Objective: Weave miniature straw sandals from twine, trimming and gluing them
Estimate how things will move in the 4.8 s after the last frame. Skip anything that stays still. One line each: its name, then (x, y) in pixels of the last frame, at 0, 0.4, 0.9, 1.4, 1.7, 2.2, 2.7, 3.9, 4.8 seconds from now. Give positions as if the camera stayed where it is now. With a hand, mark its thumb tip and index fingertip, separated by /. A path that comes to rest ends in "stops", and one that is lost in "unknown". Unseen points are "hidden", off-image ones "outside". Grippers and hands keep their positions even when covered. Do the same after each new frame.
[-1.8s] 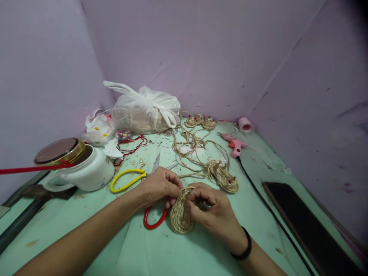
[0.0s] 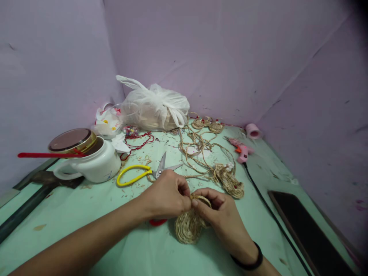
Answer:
miniature woven straw sandal: (189, 222) (190, 225) (189, 227) (189, 225) (194, 222) (190, 224) (191, 221) (200, 205) (200, 206)
scissors with red and yellow handles: (153, 177) (153, 177) (153, 177) (153, 177) (153, 177) (153, 177) (153, 177) (159, 179) (151, 162)
left hand: (188, 202)/(188, 206) (190, 203)/(190, 203) (192, 202)/(189, 205) (191, 202)/(190, 203) (197, 202)/(195, 201) (196, 200)/(191, 203) (191, 201)/(191, 201) (151, 179)/(157, 174) (149, 163)/(153, 156)
right hand: (190, 203)/(191, 200) (190, 208)/(194, 203) (188, 209)/(191, 202) (191, 205)/(191, 200) (196, 198)/(197, 198) (193, 205)/(192, 202) (193, 201)/(194, 198) (206, 186)/(206, 188) (206, 186)/(207, 189)

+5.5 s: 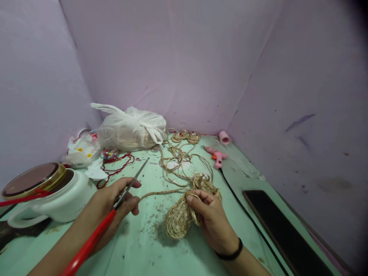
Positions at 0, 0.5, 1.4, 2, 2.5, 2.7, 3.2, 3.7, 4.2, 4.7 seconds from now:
miniature woven straw sandal: (181, 215) (180, 217) (176, 222) (176, 221) (173, 223) (173, 225) (174, 223) (176, 221) (177, 225) (176, 236)
scissors with red and yellow handles: (113, 211) (120, 212) (149, 232) (148, 231) (147, 229) (146, 229) (149, 231) (163, 237) (143, 228) (142, 227)
left hand: (141, 195)/(141, 188) (144, 204)/(140, 218) (155, 219)/(162, 201) (154, 219)/(160, 203) (153, 217)/(157, 205) (152, 217)/(157, 203) (152, 221)/(154, 213) (142, 231)/(156, 205) (152, 215)/(158, 201) (153, 213)/(157, 200)
right hand: (186, 196)/(187, 196) (186, 197)/(186, 196) (180, 202)/(181, 201) (180, 203)/(183, 201) (179, 206)/(183, 202) (179, 207)/(182, 203) (178, 206)/(184, 206) (180, 204)/(185, 203) (184, 202)/(187, 197) (182, 209)/(183, 204)

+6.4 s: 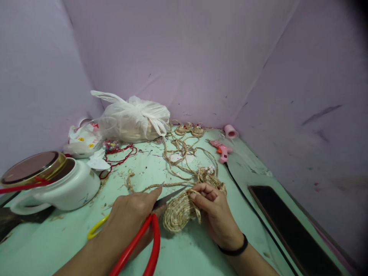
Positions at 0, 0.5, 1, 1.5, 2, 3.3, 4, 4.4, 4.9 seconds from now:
miniature woven straw sandal: (179, 210) (180, 216) (180, 215) (177, 207) (177, 208) (179, 226) (183, 240) (179, 228) (177, 220)
scissors with red and yellow handles: (152, 215) (153, 220) (153, 218) (158, 224) (157, 218) (138, 187) (131, 186) stops
left hand: (158, 204)/(161, 191) (163, 209)/(167, 199) (161, 210)/(164, 202) (154, 216)/(159, 197) (159, 210)/(161, 206) (141, 184)/(154, 168) (173, 214)/(174, 231) (174, 206)/(171, 220) (170, 202)/(168, 214)
right hand: (190, 193)/(194, 191) (188, 196)/(192, 194) (188, 196)/(192, 194) (186, 196)/(192, 197) (186, 201)/(188, 198) (180, 204)/(180, 198) (177, 206)/(181, 204) (189, 190)/(180, 195) (183, 199)/(185, 202)

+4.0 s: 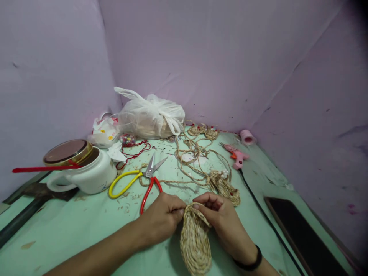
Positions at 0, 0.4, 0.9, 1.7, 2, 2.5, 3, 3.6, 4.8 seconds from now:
miniature woven straw sandal: (195, 238) (192, 226) (189, 218) (186, 214) (186, 217) (188, 223) (188, 225) (186, 225) (190, 215)
left hand: (185, 212)/(185, 228) (186, 204)/(182, 217) (182, 199)/(180, 211) (177, 199)/(180, 204) (179, 200)/(181, 206) (186, 211)/(188, 197) (181, 205)/(188, 205) (182, 207)/(182, 205) (186, 198)/(181, 191)
right hand: (190, 205)/(194, 204) (205, 191)/(193, 194) (196, 198)/(198, 201) (190, 205)/(192, 199) (191, 204)/(193, 192) (190, 203)/(188, 199) (186, 205)/(183, 204) (188, 206)/(183, 210) (203, 192)/(198, 192)

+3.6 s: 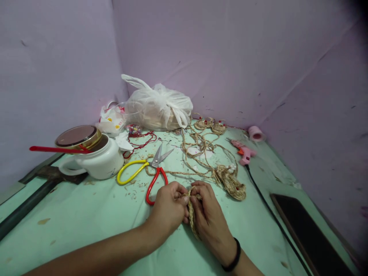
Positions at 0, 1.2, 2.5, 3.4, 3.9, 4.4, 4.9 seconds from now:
miniature woven straw sandal: (192, 214) (197, 204) (192, 222) (195, 218) (193, 204) (196, 208) (197, 216)
left hand: (188, 197)/(188, 195) (193, 189)/(187, 182) (192, 204)/(191, 210) (189, 194)/(187, 198) (193, 199)/(191, 189) (193, 189)/(193, 190) (198, 192)/(192, 196)
right hand: (195, 196)/(190, 200) (211, 183)/(206, 183) (192, 202)/(191, 201) (201, 198)/(204, 201) (206, 189)/(204, 190) (205, 186)/(200, 190) (200, 188)/(199, 196)

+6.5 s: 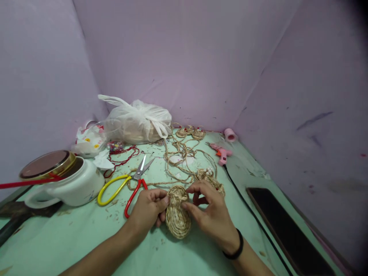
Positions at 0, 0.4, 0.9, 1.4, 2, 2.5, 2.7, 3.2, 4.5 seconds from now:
miniature woven straw sandal: (178, 212) (177, 213) (178, 215) (177, 216) (166, 229) (166, 231) (170, 233) (170, 220) (177, 219)
left hand: (175, 197)/(174, 202) (174, 198)/(172, 205) (178, 203)/(174, 196) (176, 203)/(174, 199) (173, 215)/(176, 205) (174, 209)/(176, 197) (176, 207)/(176, 206) (166, 201)/(168, 208) (164, 204)/(164, 211)
right hand: (186, 204)/(187, 196) (188, 199)/(188, 193) (184, 198)/(180, 205) (182, 198)/(183, 203) (180, 210)/(177, 210) (180, 210)/(176, 209) (181, 208)/(176, 204) (166, 226)/(169, 207) (177, 209)/(173, 206)

